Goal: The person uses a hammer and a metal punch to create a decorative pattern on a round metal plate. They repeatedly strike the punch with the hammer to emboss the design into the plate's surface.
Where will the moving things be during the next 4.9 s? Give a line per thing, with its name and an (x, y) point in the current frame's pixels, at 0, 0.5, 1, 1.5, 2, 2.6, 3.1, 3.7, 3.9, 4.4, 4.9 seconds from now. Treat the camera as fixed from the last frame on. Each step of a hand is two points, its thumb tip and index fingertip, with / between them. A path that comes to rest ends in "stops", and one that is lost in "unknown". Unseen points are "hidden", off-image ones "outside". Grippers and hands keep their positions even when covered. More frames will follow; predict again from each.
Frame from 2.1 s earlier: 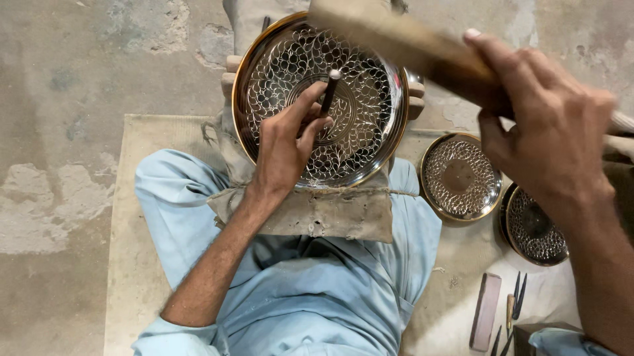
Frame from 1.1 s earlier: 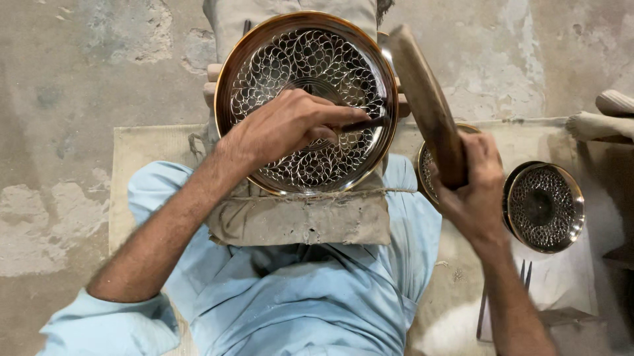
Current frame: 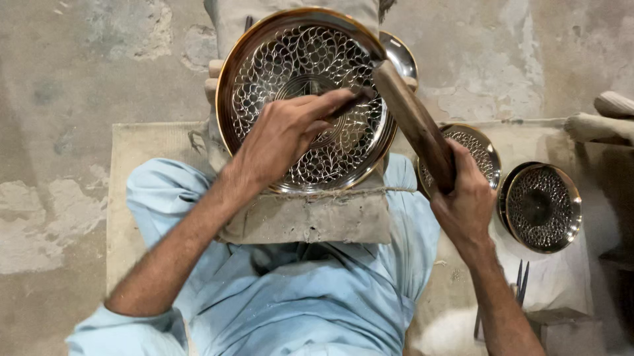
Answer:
wooden mallet stick: (421, 133) (450, 88) (432, 105) (434, 99) (450, 121) (417, 179) (434, 151) (439, 97) (435, 97) (431, 97) (433, 109)
dark metal punch: (345, 107) (321, 99) (331, 108) (336, 103) (351, 117) (363, 148) (321, 100) (318, 105) (320, 109) stops
left hand: (329, 121)/(348, 92) (326, 122)/(317, 87) (326, 122)/(335, 90) (327, 123)/(336, 88) (329, 130)/(352, 105) (335, 131)/(378, 132) (317, 120)/(319, 86) (321, 128)/(316, 87) (321, 127)/(319, 90) stops
right hand: (435, 176)/(448, 143) (475, 127)/(459, 60) (474, 124)/(459, 68) (466, 142)/(470, 86) (442, 157)/(461, 130) (411, 198)/(430, 186) (420, 183)/(442, 156) (472, 117)/(459, 66) (461, 109)/(446, 59) (472, 122)/(460, 75) (476, 152)/(460, 94)

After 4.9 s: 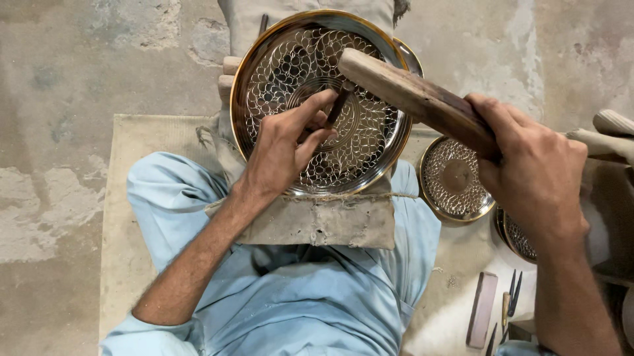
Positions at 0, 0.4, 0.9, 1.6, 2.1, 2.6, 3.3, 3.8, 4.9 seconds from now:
wooden mallet stick: (446, 115) (452, 106) (503, 117) (431, 120) (487, 96) (450, 70) (463, 65) (455, 104) (409, 174)
dark metal punch: (337, 108) (339, 112) (290, 83) (316, 70) (331, 69) (331, 71) (335, 72) (337, 76) (363, 130)
left hand: (329, 131)/(334, 90) (330, 134)/(338, 95) (299, 90)/(286, 55) (323, 95)/(314, 50) (324, 96)/(333, 54) (324, 97)/(331, 51) (326, 99)/(335, 54) (328, 101)/(339, 53) (331, 122)/(371, 122)
right hand: (486, 160)/(476, 102) (480, 141)/(482, 93) (455, 173)/(480, 142) (407, 190)/(421, 165) (426, 163)/(449, 141) (451, 120)/(476, 50) (471, 117)/(480, 46) (468, 130)/(476, 60) (412, 194)/(444, 173)

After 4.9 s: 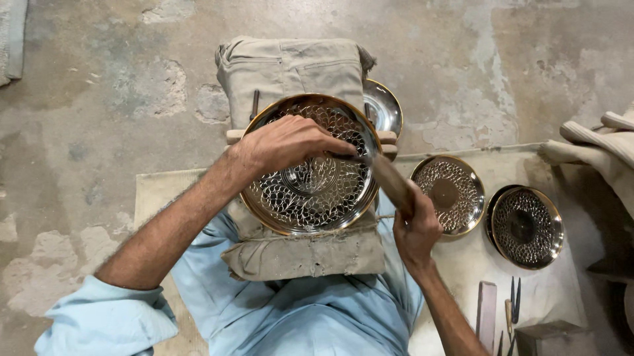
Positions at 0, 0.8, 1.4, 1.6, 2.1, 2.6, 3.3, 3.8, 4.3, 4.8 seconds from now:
wooden mallet stick: (395, 188) (395, 175) (432, 118) (419, 99) (415, 117) (416, 134) (413, 100) (403, 86) (399, 80) (386, 76)
dark metal punch: (344, 155) (348, 153) (328, 121) (321, 117) (318, 116) (329, 128) (311, 114) (290, 123) stops
left hand: (316, 152)/(350, 148) (321, 141)/(362, 141) (313, 140)/(328, 109) (311, 133)/(321, 105) (312, 133)/(317, 105) (319, 147)/(335, 116) (306, 130)/(310, 104) (296, 132)/(285, 105) (296, 135)/(287, 110) (299, 134)/(285, 111)
right hand: (401, 206)/(424, 182) (405, 197)/(426, 171) (421, 155)/(428, 114) (430, 139)/(429, 93) (437, 145)/(415, 95) (422, 165)/(430, 122) (432, 114)/(421, 75) (413, 94)/(374, 62) (408, 89)/(367, 56) (408, 91)/(373, 54)

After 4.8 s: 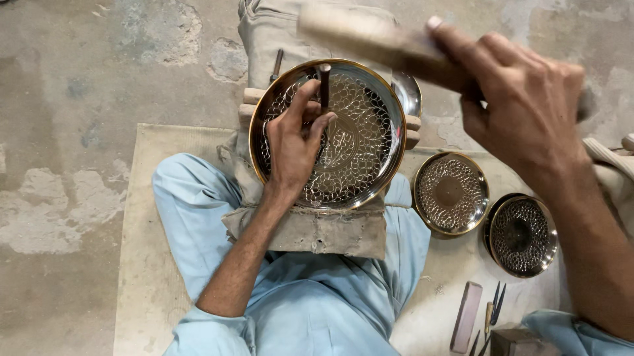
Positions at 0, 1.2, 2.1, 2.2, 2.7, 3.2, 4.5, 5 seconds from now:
wooden mallet stick: (448, 63) (446, 58) (461, 93) (471, 88) (460, 91) (463, 78) (479, 65) (451, 51)
dark metal punch: (324, 94) (328, 98) (322, 95) (320, 89) (331, 83) (344, 85) (337, 85) (315, 91)
left hand: (330, 110)/(323, 82) (332, 118)/(325, 87) (324, 108)/(318, 79) (325, 105)/(315, 74) (337, 100)/(331, 70) (341, 106)/(343, 70) (338, 102)/(339, 69) (327, 106)/(312, 79)
right hand: (466, 85)/(443, 36) (461, 86)/(441, 27) (485, 123)/(472, 65) (487, 129)/(488, 67) (466, 129)/(476, 74) (472, 119)/(475, 57) (492, 88)/(472, 35) (465, 64)/(435, 18)

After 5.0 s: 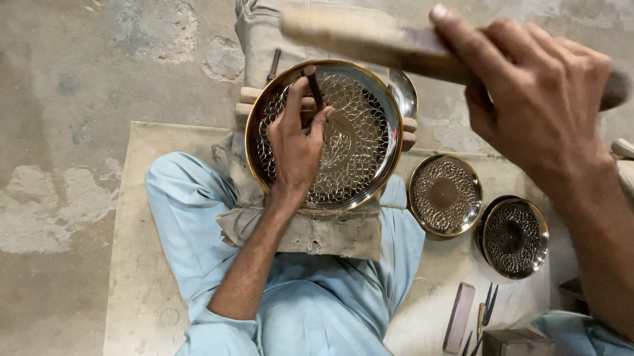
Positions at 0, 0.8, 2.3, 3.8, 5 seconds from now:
wooden mallet stick: (456, 57) (398, 69) (462, 51) (443, 73) (478, 79)
dark metal punch: (316, 92) (300, 110) (327, 85) (319, 93) (349, 90)
left hand: (328, 107)/(313, 80) (319, 112)/(302, 106) (333, 104)/(326, 76) (331, 111)/(311, 78) (340, 114)/(349, 78)
right hand: (468, 70)/(442, 24) (419, 65)/(370, 38) (484, 72)/(457, 12) (469, 98)/(452, 53) (476, 106)/(471, 49)

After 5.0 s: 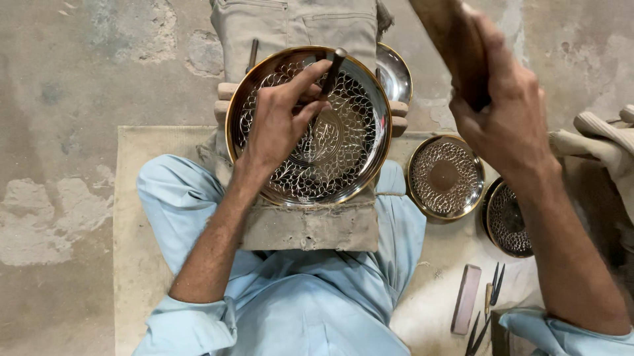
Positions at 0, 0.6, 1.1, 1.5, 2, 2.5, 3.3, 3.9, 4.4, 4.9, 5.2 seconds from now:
wooden mallet stick: (464, 54) (438, 78) (444, 75) (432, 88) (435, 83) (458, 76) (442, 92) (457, 80) (440, 111) (444, 94) (457, 84)
dark metal punch: (331, 76) (338, 81) (339, 85) (339, 86) (335, 92) (338, 92) (333, 74) (340, 79) (345, 84) (339, 80) (341, 80)
left hand: (325, 102)/(329, 63) (326, 103)/(337, 69) (326, 107)/(338, 72) (326, 108)/(339, 74) (325, 110)/(339, 75) (325, 113)/(340, 78) (323, 102)/(331, 59) (325, 102)/(340, 64) (328, 104)/(349, 67) (327, 101)/(343, 60) (328, 101)/(345, 62)
right hand: (463, 83)/(453, 22) (461, 100)/(454, 53) (454, 106)/(458, 61) (449, 110)/(447, 67) (449, 116)/(450, 75) (451, 122)/(459, 77) (444, 137)/(464, 88) (452, 122)/(473, 73) (451, 136)/(467, 84) (466, 122)/(471, 72) (467, 121)/(483, 71)

